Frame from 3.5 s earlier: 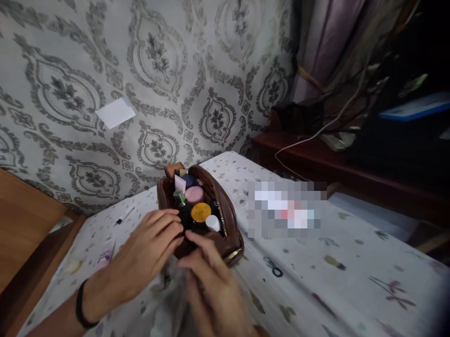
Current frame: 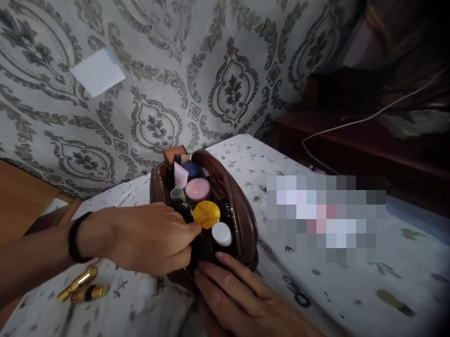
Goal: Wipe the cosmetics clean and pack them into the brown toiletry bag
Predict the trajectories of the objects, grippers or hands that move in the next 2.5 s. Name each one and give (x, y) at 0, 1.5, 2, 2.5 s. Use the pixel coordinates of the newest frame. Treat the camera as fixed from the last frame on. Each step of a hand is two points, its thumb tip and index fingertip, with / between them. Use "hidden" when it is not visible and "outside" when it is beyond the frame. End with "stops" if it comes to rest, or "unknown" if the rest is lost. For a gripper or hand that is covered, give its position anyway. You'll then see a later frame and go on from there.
left hand: (191, 242)/(187, 245) (174, 237)/(166, 244) (178, 239)/(165, 249) (174, 236)/(195, 244)

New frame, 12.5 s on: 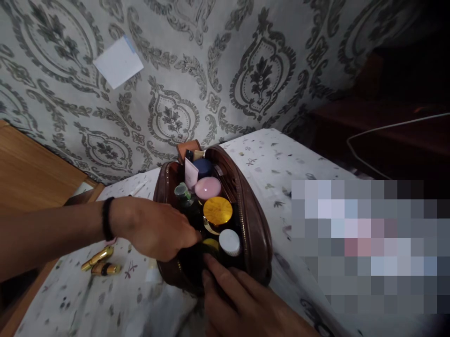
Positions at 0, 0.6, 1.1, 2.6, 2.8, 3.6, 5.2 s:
white wipe cloth: (172, 311) (172, 311) (172, 311) (172, 311) (172, 311) (174, 292) (156, 288)
left hand: (171, 247)/(185, 257) (189, 246)/(184, 250) (193, 254)/(191, 259) (108, 315)/(127, 306) (83, 299)/(103, 291) (78, 240)/(83, 228) outside/(124, 321)
right hand: (201, 302)/(196, 289) (214, 299)/(200, 297) (228, 303)/(207, 305) unknown

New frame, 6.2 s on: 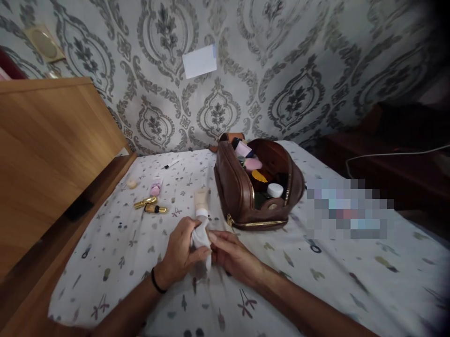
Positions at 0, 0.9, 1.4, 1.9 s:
white wipe cloth: (201, 239) (200, 234) (198, 237) (190, 240)
small jar with yellow lid: (208, 238) (210, 228) (211, 225) (206, 236)
left hand: (210, 246)/(205, 227) (204, 236)/(198, 236) (201, 238)/(199, 240) (202, 242)/(203, 225)
right hand: (209, 235)/(201, 241) (208, 234)/(206, 227) (214, 231)/(211, 222) (203, 248)/(207, 231)

